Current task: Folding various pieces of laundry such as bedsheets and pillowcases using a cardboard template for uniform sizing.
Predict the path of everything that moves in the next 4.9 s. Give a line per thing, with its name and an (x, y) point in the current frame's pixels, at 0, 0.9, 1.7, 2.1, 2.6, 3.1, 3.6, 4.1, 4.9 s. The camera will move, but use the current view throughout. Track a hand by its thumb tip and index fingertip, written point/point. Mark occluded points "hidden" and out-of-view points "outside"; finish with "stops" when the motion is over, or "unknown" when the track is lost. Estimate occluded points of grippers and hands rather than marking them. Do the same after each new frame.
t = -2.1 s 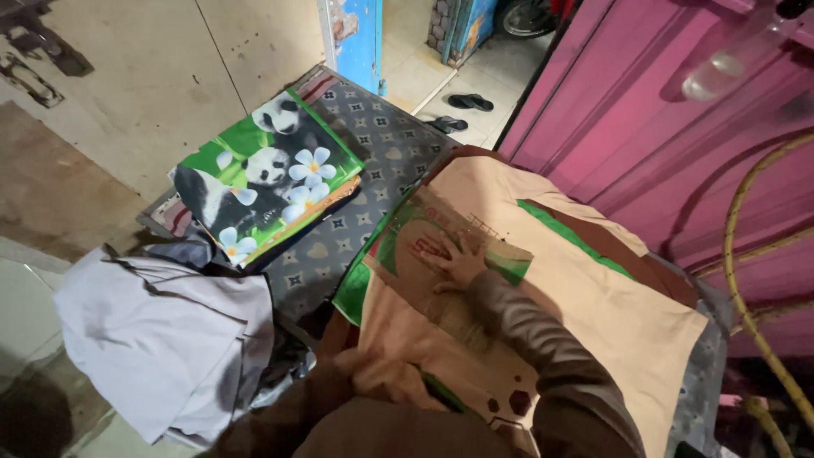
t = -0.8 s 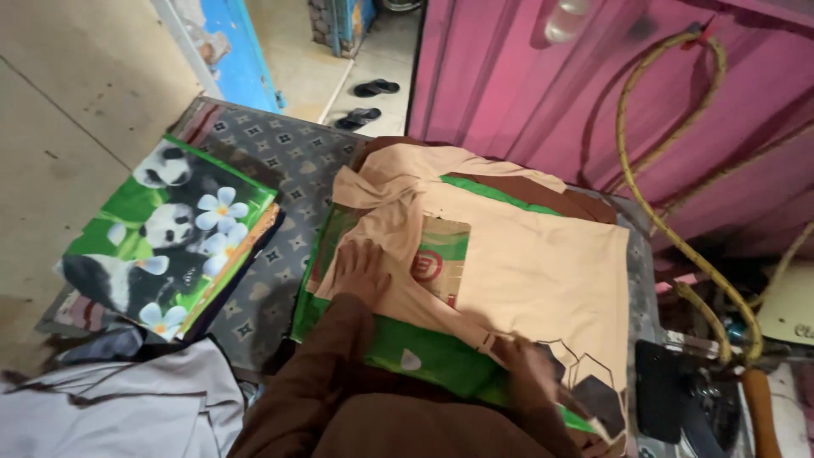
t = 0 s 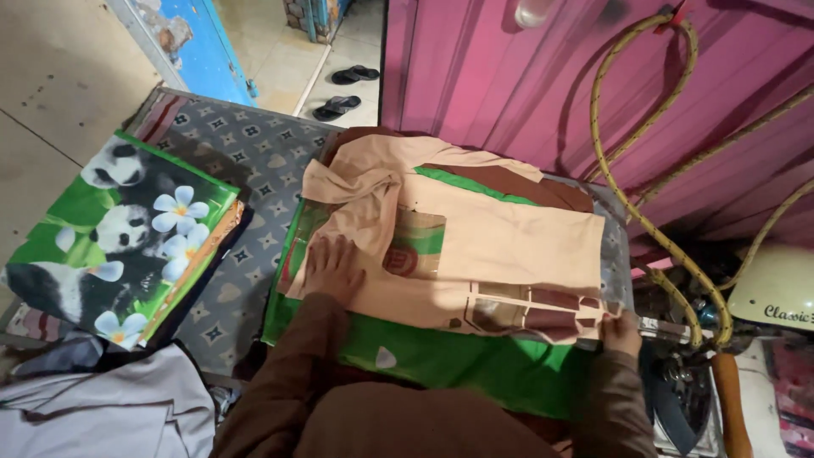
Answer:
beige long-sleeved shirt: (460, 248) (448, 241) (434, 219) (454, 227) (471, 251) (468, 256) (444, 265) (441, 262) (463, 281)
left hand: (363, 273)/(350, 239) (362, 272)/(348, 234) (353, 264)/(343, 235) (325, 260)/(316, 249) (321, 270)/(326, 270) (317, 268)/(315, 260) (367, 263)/(350, 232) (362, 256)/(348, 223) (331, 280)/(324, 253)
right hand: (607, 312)/(614, 313) (453, 237)/(457, 228) (456, 32)/(462, 32) (512, 53)/(514, 47) (568, 286)/(575, 268) (586, 295)/(593, 283) (441, 162)/(436, 156) (403, 265)/(395, 258) (355, 370)/(344, 352)

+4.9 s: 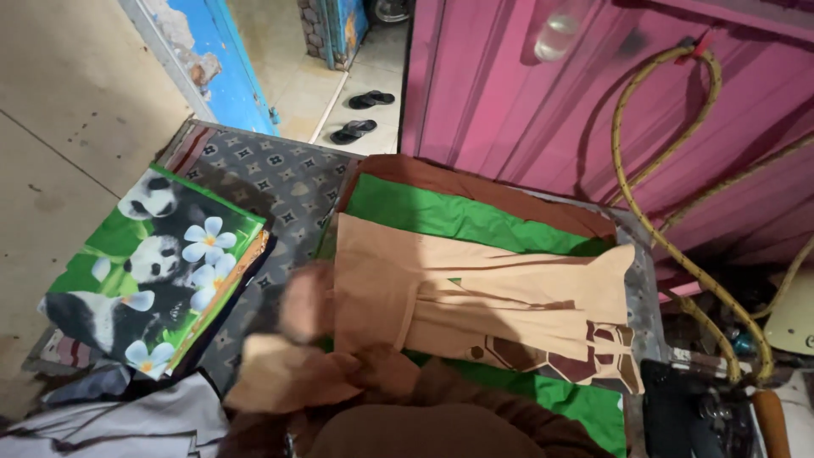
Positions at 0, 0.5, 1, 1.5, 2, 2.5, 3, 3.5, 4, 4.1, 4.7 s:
beige long-sleeved shirt: (471, 299) (476, 299) (472, 301) (471, 290) (456, 293) (468, 300) (463, 304) (464, 305) (455, 304) (453, 304) (406, 283)
left hand: (338, 295)/(332, 269) (424, 283)/(419, 275) (417, 281)/(419, 269) (420, 306)/(415, 268) (399, 301)/(396, 270) (360, 300)/(369, 287) (369, 260)/(370, 250) (381, 257)/(377, 231) (503, 327)/(508, 298) (510, 304)/(509, 290) (463, 254)/(477, 263)
right hand: (361, 386)/(349, 368) (503, 274)/(497, 257) (640, 315)/(644, 304) (412, 309)/(406, 280) (458, 222)/(458, 209) (590, 405)/(594, 412) (599, 321)/(589, 314) (588, 316)/(604, 306) (590, 380)/(580, 369) (594, 365)/(578, 348) (526, 285)/(523, 266)

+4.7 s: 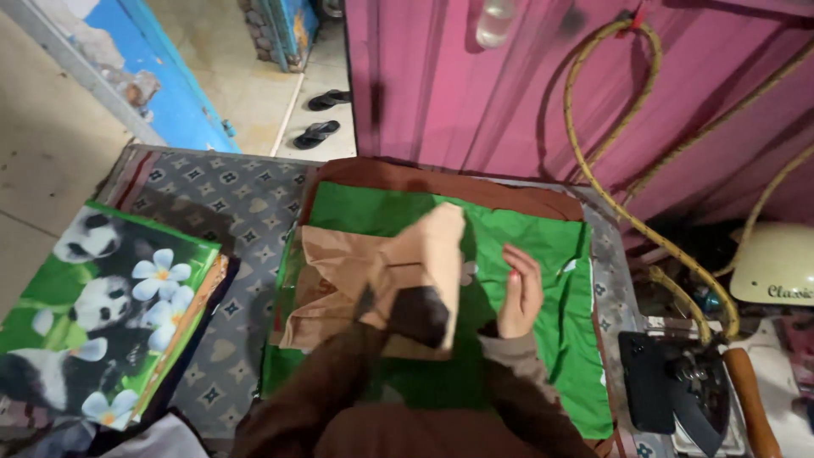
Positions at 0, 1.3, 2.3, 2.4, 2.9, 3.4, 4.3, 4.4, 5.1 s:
beige long-sleeved shirt: (388, 286) (361, 273) (390, 277) (400, 292) (410, 312) (399, 310) (395, 316) (400, 320) (403, 329)
left hand: (439, 251)/(455, 257) (279, 259)/(288, 265) (337, 289)/(327, 276) (344, 293)/(333, 277) (357, 252)/(342, 248) (344, 244)/(330, 222) (358, 272)/(367, 252) (358, 280)/(364, 261) (334, 262)/(336, 256)
right hand: (501, 274)/(496, 256) (402, 269)/(411, 243) (454, 285)/(463, 274) (462, 322)/(474, 316) (435, 246)/(449, 255) (432, 229)/(432, 209) (421, 248)/(412, 242) (432, 260)/(422, 254) (454, 250)/(452, 260)

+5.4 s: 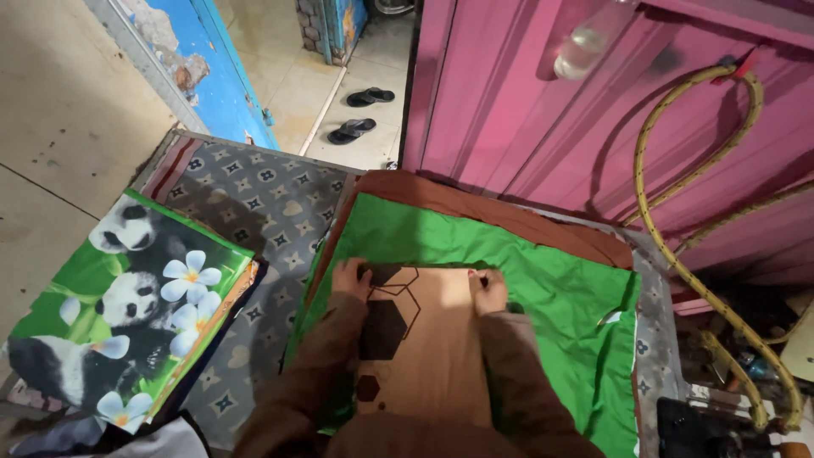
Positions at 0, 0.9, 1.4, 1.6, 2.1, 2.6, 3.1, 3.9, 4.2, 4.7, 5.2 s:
beige long-sleeved shirt: (422, 341) (390, 323) (388, 317) (355, 348) (127, 364) (118, 311) (131, 312) (141, 310) (121, 319) stops
cardboard folding template: hidden hidden hidden hidden hidden hidden hidden (78, 407) outside outside (394, 316)
left hand: (369, 269)/(361, 257) (314, 345)/(313, 336) (377, 332)/(339, 314) (327, 343)/(329, 309) (113, 396)/(85, 368) (106, 358)/(80, 347) (96, 357)/(80, 365) (20, 435)/(23, 439) outside outside (304, 388)/(292, 376)
right hand: (471, 270)/(476, 275) (438, 389)/(435, 382) (421, 392)/(410, 380) (432, 309)/(447, 284) (243, 234)/(237, 225) (201, 219)/(202, 215) (215, 211)/(215, 216) (220, 207)/(224, 211) (210, 210)/(210, 202) (178, 340)/(148, 302) (405, 263)/(399, 257)

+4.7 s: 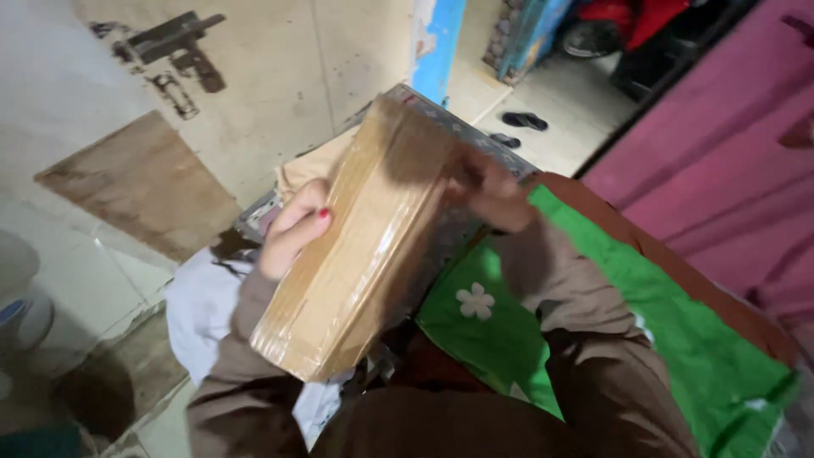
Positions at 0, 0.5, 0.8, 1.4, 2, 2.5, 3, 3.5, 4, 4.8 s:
cardboard folding template: (362, 235) (531, 293) (524, 291) (537, 282) (587, 269) stops
green panda-print pillowcase: (623, 305) (623, 305) (621, 334) (605, 337) (608, 343) (600, 347) (592, 334) (596, 327) (591, 324) (589, 339)
left hand: (321, 215)/(318, 223) (422, 313)/(414, 300) (419, 319)/(410, 316) (411, 320)/(401, 300) (484, 283)/(492, 266) (487, 284)/(501, 272) (481, 285)/(489, 269) (479, 277)/(490, 261) (483, 277)/(499, 259) (495, 266)/(506, 249)
right hand: (449, 201)/(444, 167) (549, 255)/(545, 248) (535, 257)/(540, 246) (513, 274)/(517, 251) (503, 300)/(504, 283) (577, 386)/(573, 360) outside (564, 367)/(565, 355) (571, 241)/(583, 222) (529, 279)/(530, 270)

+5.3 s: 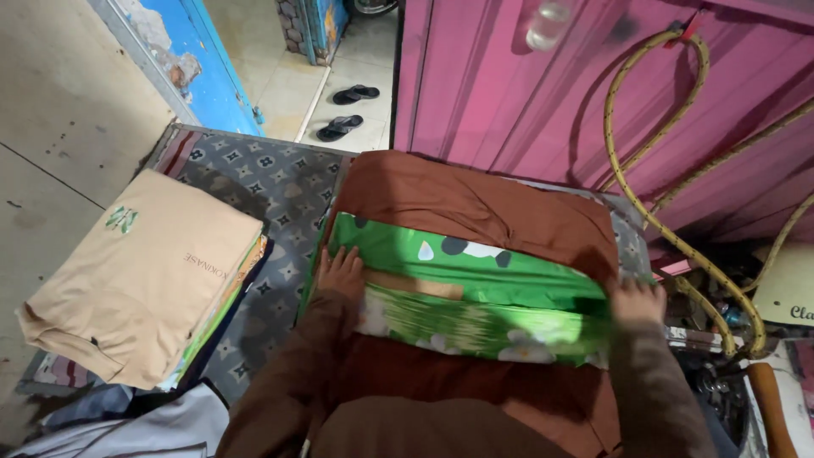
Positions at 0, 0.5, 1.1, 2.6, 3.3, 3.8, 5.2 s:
green panda-print pillowcase: (471, 293) (470, 294) (472, 297) (361, 286) (400, 278) (407, 291) (413, 303)
left hand: (359, 269)/(357, 256) (427, 309)/(432, 260) (432, 288)/(432, 287) (388, 352)/(372, 323) (344, 299)/(309, 272) (376, 322)/(361, 288) (364, 273)/(353, 269)
right hand: (612, 291)/(609, 281) (521, 323)/(532, 285) (632, 363)/(636, 365) (399, 254)/(398, 239) (465, 334)/(474, 317) (444, 297)/(449, 274) (454, 277)/(454, 274)

